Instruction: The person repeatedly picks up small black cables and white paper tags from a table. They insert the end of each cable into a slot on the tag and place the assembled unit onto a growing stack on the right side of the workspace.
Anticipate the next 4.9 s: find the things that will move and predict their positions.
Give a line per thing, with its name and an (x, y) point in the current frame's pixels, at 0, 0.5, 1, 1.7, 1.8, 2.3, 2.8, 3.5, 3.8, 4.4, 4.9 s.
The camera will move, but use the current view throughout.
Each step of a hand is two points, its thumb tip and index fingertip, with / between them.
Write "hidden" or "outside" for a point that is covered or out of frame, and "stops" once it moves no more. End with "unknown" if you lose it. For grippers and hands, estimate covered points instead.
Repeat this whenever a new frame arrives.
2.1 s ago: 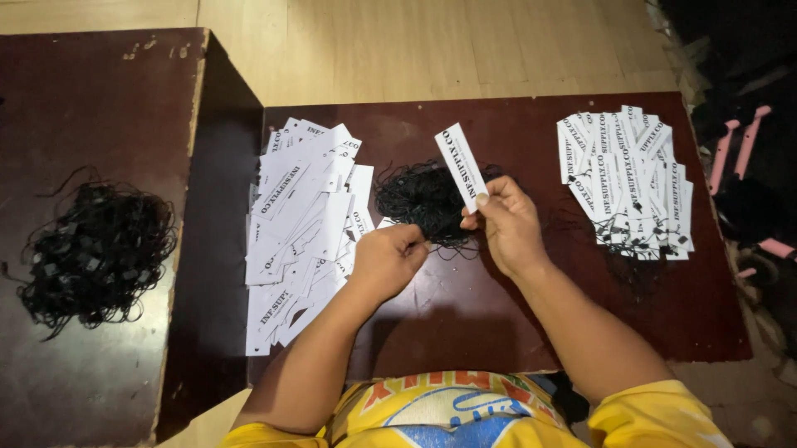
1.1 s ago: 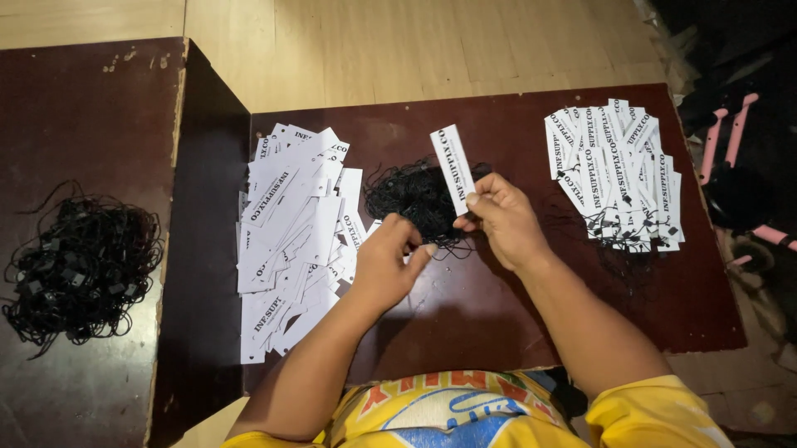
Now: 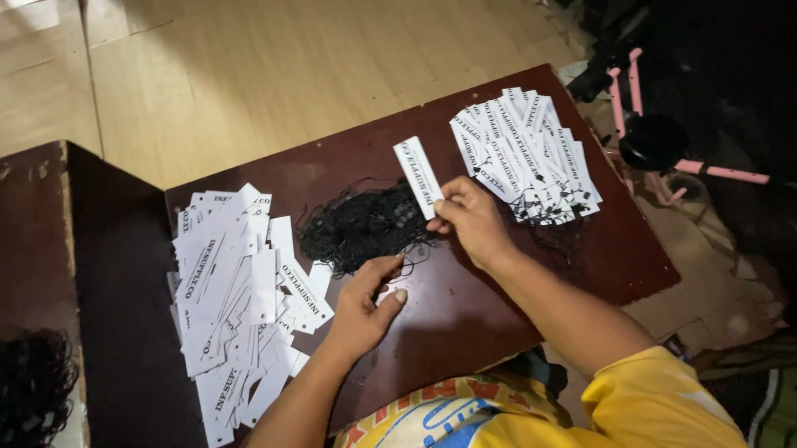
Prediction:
white printed paper tag: (420, 178) (497, 146) (525, 143) (518, 142) stops
thin black cable: (423, 239) (500, 206) (527, 203) hidden hidden hidden hidden hidden hidden hidden hidden
left hand: (405, 290)/(402, 258) (407, 298)/(407, 265) (385, 284)/(382, 248) (392, 281)/(389, 251) (393, 280)/(389, 252) (425, 308)/(419, 276) (400, 286)/(403, 273) (415, 294)/(407, 271) (409, 291)/(405, 270) (418, 287)/(415, 272) (416, 269)/(415, 252)
right hand: (435, 203)/(437, 198) (502, 178)/(511, 174) (544, 167)/(545, 160) (465, 200)/(461, 197) (454, 207)/(450, 204) (434, 246)/(436, 251) (467, 196)/(460, 190) (477, 214)/(475, 222) (434, 230)/(435, 231) stops

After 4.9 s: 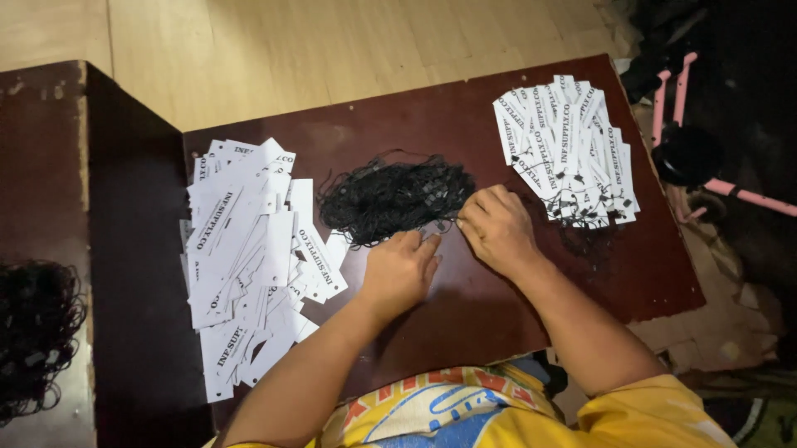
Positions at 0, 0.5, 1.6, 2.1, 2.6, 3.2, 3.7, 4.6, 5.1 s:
left hand: (438, 256)/(439, 238) (431, 254)/(437, 236) (433, 255)/(435, 240) (432, 253)/(438, 241) (450, 265)/(442, 258) (446, 259)/(451, 246) (446, 255)/(450, 249) (434, 245)/(426, 253) (432, 247)/(423, 260)
right hand: (458, 218)/(465, 220) (463, 216)/(468, 217) (463, 216)/(463, 214) (462, 216)/(468, 218) (452, 227)/(454, 231) (460, 222)/(455, 223) (467, 215)/(464, 217) (443, 274)/(437, 268) (444, 266)/(456, 265)

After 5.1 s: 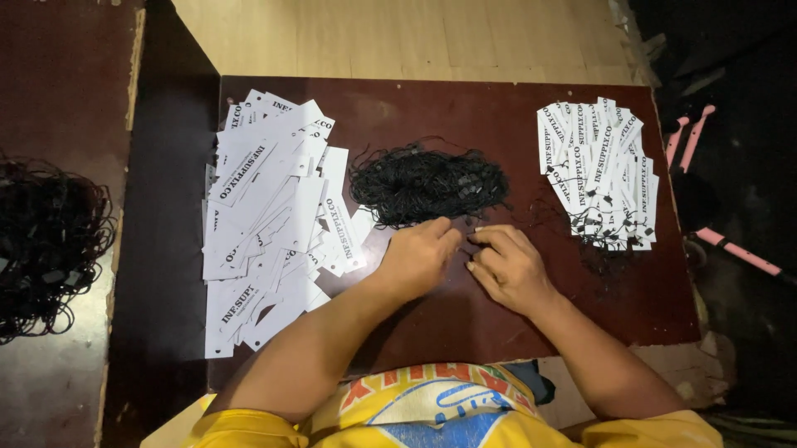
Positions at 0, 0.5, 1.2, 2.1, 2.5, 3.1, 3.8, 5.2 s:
thin black cable: hidden hidden hidden hidden hidden hidden (436, 231) (416, 230)
left hand: (458, 240)/(446, 251) (453, 234)/(442, 247) (445, 228)/(436, 233) (438, 214)/(448, 214) (438, 220)/(441, 223) (424, 194)/(416, 205) (425, 195)/(424, 213) (395, 220)/(386, 225)
right hand: (468, 261)/(478, 262) (474, 254)/(484, 263) (475, 254)/(486, 261) (479, 252)/(487, 259) (485, 249)/(491, 258) (488, 244)/(493, 256) stops

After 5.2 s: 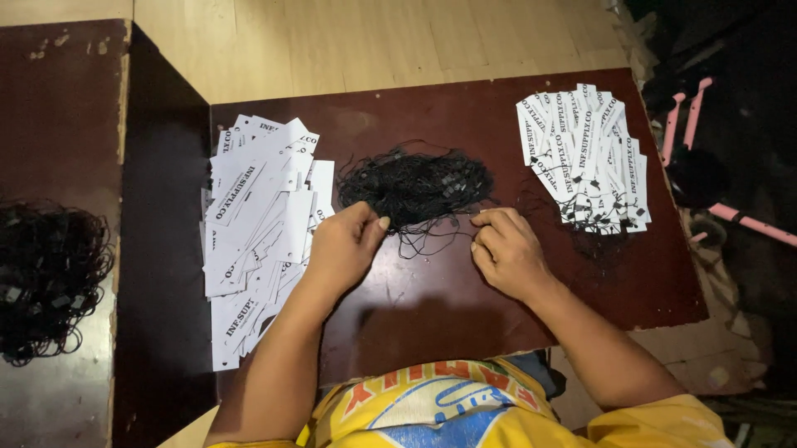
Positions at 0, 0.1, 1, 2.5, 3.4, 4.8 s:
thin black cable: (405, 231) (407, 232) (407, 239) (397, 227) (398, 229) (388, 238)
left hand: (383, 223)/(375, 229) (388, 226)/(379, 230) (399, 232)/(390, 235) (400, 226)/(392, 240) (402, 230)/(392, 242) (297, 217)/(291, 205)
right hand: (475, 238)/(483, 247) (474, 240)/(482, 246) (455, 287)/(462, 231) (397, 232)/(399, 241) (396, 235)/(399, 239) (391, 240)/(394, 243)

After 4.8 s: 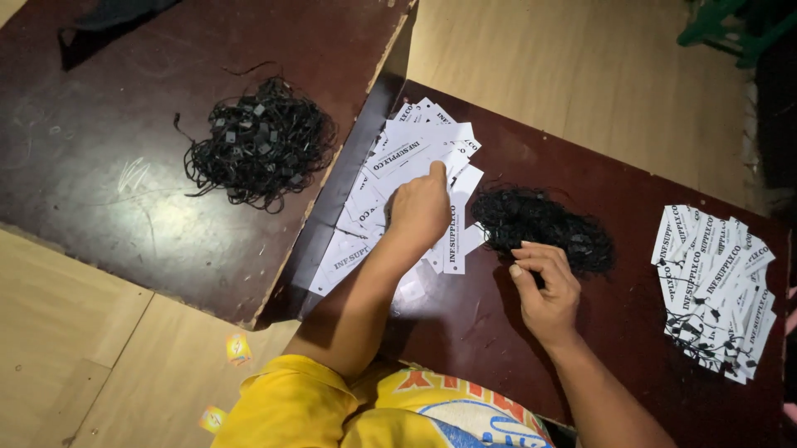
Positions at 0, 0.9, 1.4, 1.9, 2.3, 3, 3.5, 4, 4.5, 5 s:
white printed paper tag: (451, 167) (508, 221) (512, 269) (506, 268) (491, 274) (496, 286) (494, 279) (517, 242) (521, 238) (536, 231)
thin black cable: (513, 260) (523, 261) (532, 263) (535, 262) (521, 263) (522, 260) (521, 261) (515, 273) (519, 272) (527, 269)
left hand: (435, 203)/(436, 190) (497, 231)/(489, 228) (522, 265)/(540, 246) (514, 275)/(532, 250) (521, 260)/(524, 258) (522, 252)/(519, 259) (507, 231)/(509, 237) (507, 232)/(506, 236) (524, 266)/(525, 264) (517, 236)/(508, 242)
right hand: (515, 263)/(516, 267) (522, 262)/(524, 265) (534, 258)/(537, 263) (540, 255)/(542, 263) (525, 262)/(529, 271) (530, 264)/(536, 253) (524, 265)/(530, 267) (531, 261)/(537, 263) (534, 259)/(539, 258) (545, 252)/(548, 251)

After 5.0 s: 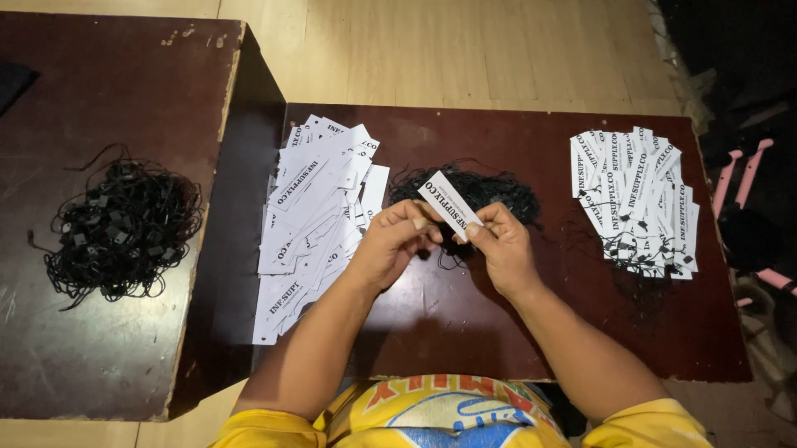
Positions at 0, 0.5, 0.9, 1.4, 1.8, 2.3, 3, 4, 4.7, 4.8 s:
white printed paper tag: (451, 207) (449, 203) (448, 204) (459, 192) (475, 184) (479, 182) (514, 163) (664, 189) (669, 195) (669, 195)
thin black cable: (451, 246) (454, 246) (451, 248) (454, 248) (461, 243) (462, 243) (482, 232) (625, 241) hidden hidden
left hand: (426, 220)/(420, 229) (448, 233)/(432, 235) (448, 243)/(448, 239) (447, 247)/(447, 240) (450, 251)/(451, 245) (451, 254)/(448, 249) (457, 259)/(462, 252) (481, 274)/(492, 249) (488, 288)/(496, 254) (486, 285)/(492, 251)
right hand: (465, 224)/(469, 221) (466, 224)/(470, 221) (466, 225)/(469, 222) (465, 224)/(472, 217) (481, 211)/(486, 211) (487, 207)/(489, 210) (508, 196)/(515, 192) (646, 227)/(665, 223) (652, 229)/(663, 218) (639, 228)/(646, 216)

